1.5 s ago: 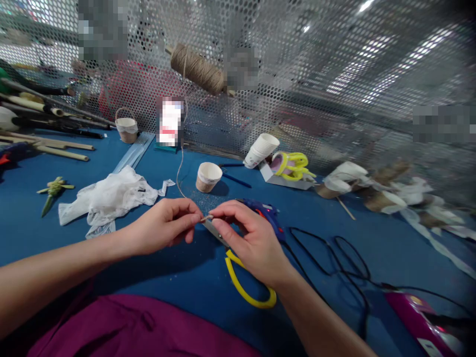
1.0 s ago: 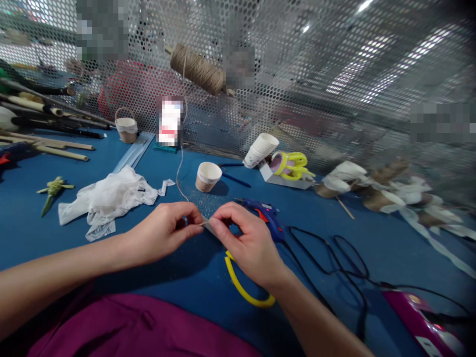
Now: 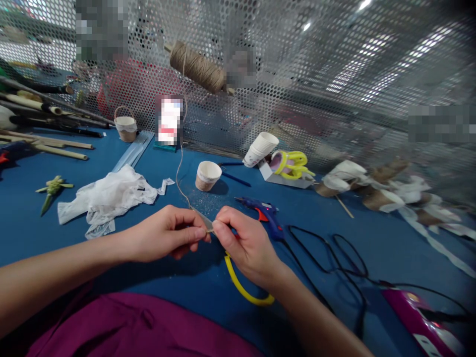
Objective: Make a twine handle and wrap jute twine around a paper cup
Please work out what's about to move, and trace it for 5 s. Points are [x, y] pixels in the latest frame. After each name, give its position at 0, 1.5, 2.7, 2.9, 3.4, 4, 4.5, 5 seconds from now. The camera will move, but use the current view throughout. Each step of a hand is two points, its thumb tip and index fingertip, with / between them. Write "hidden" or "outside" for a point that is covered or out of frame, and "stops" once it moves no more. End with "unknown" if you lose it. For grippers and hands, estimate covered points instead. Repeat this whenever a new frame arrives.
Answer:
short piece of jute twine: [209, 231] [205, 220] [205, 217] [206, 218] [207, 220] [206, 223] [207, 213] [202, 212]
left hand: [208, 231]/[203, 242] [201, 229]/[197, 232] [198, 223]/[195, 227] [198, 224]/[195, 228] [200, 225]/[198, 230] [200, 227]/[196, 233] [190, 219]/[194, 226] [194, 209]/[195, 216]
right hand: [215, 223]/[219, 239] [214, 214]/[214, 221] [215, 211]/[212, 210] [220, 205]/[215, 214] [217, 208]/[216, 220] [216, 211]/[215, 231] [223, 207]/[225, 216] [209, 218]/[207, 216]

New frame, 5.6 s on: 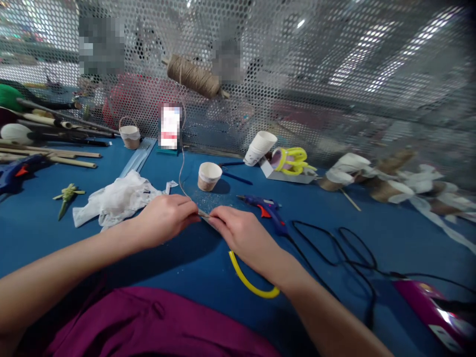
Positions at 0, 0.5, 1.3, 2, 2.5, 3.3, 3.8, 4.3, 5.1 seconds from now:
short piece of jute twine: [204, 216] [204, 210] [210, 210] [211, 210] [213, 206] [213, 202] [212, 198] [211, 208] [211, 220]
left hand: [197, 213]/[193, 218] [197, 212]/[195, 218] [211, 219]/[204, 232] [208, 221]/[204, 229] [205, 218]/[201, 227] [205, 217]/[201, 225] [204, 214]/[200, 221] [201, 218]/[202, 227] [203, 225]/[202, 234]
right hand: [210, 218]/[209, 224] [211, 212]/[209, 221] [222, 207]/[217, 215] [218, 211]/[216, 213] [223, 206]/[220, 205] [224, 208]/[219, 209] [221, 207]/[218, 215] [223, 208]/[215, 218] [223, 216]/[224, 235]

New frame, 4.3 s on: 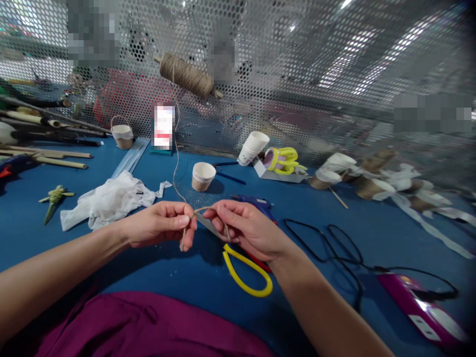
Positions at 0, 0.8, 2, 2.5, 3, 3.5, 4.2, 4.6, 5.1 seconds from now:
short piece of jute twine: [203, 208] [203, 220] [204, 201] [204, 199] [198, 214] [203, 224] [199, 218] [201, 220] [200, 224]
left hand: [193, 219]/[195, 228] [195, 226]/[194, 235] [189, 210]/[189, 218] [192, 212]/[197, 212] [199, 208]/[191, 221] [200, 221]/[201, 237] [183, 190]/[183, 204] [185, 197]/[190, 207] [188, 200]/[189, 208]
right hand: [216, 209]/[208, 218] [215, 216]/[216, 235] [226, 202]/[212, 217] [213, 206]/[210, 213] [213, 199]/[207, 221] [205, 212]/[212, 230] [209, 206]/[209, 210] [210, 203]/[211, 213] [213, 204]/[208, 213]

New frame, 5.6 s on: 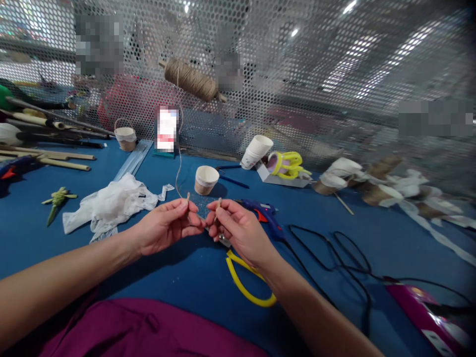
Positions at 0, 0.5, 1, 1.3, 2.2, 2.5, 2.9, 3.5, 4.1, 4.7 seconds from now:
short piece of jute twine: [204, 227] [202, 227] [202, 233] [203, 233] [206, 237] [203, 221] [204, 227] [206, 238] [206, 238] [202, 222]
left hand: [192, 203]/[195, 211] [194, 205]/[196, 212] [195, 207]/[195, 216] [193, 207]/[195, 214] [194, 209]/[196, 213] [193, 205]/[193, 208] [197, 217]/[197, 218] [198, 215]/[197, 218] stops
right hand: [214, 209]/[209, 209] [211, 213]/[208, 211] [211, 215]/[208, 215] [212, 213]/[211, 215] [220, 210]/[214, 214] [215, 206]/[208, 208] [206, 215]/[203, 208] [212, 214]/[205, 213] [212, 212]/[205, 214] [226, 195]/[212, 205]

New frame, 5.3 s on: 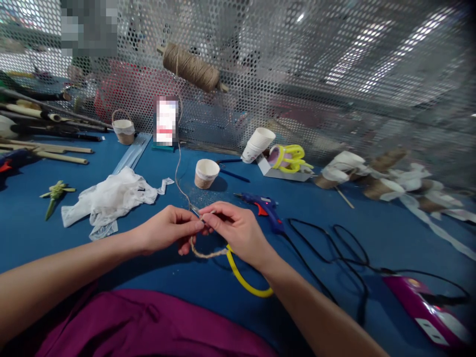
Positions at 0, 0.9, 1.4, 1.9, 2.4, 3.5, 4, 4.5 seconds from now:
short piece of jute twine: [198, 254] [191, 222] [196, 215] [183, 192] [190, 190] [195, 210] stops
blue hot glue gun: [266, 207] [266, 207] [266, 207] [266, 207] [266, 202] hidden [257, 224] [260, 221]
left hand: [208, 226]/[202, 238] [196, 200]/[193, 207] [196, 197]/[198, 206] [189, 170]/[192, 180] [199, 195]/[199, 200] [197, 214]/[201, 216] stops
right hand: [203, 216]/[198, 218] [206, 216]/[203, 215] [207, 212]/[204, 213] [270, 194]/[270, 196] [269, 213]/[277, 215] unknown

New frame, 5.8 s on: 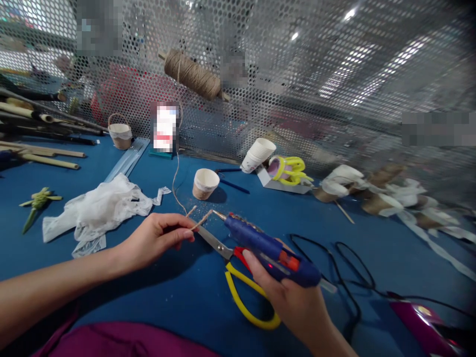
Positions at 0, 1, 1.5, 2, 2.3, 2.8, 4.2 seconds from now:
blue hot glue gun: [269, 250] [270, 250] [270, 250] [270, 251] [279, 252] [271, 254] [269, 260]
left hand: [192, 232]/[198, 235] [192, 234]/[198, 236] [192, 228]/[196, 233] [193, 223]/[194, 229] [180, 210]/[184, 217] [178, 213]/[180, 213] [178, 214]/[181, 214]

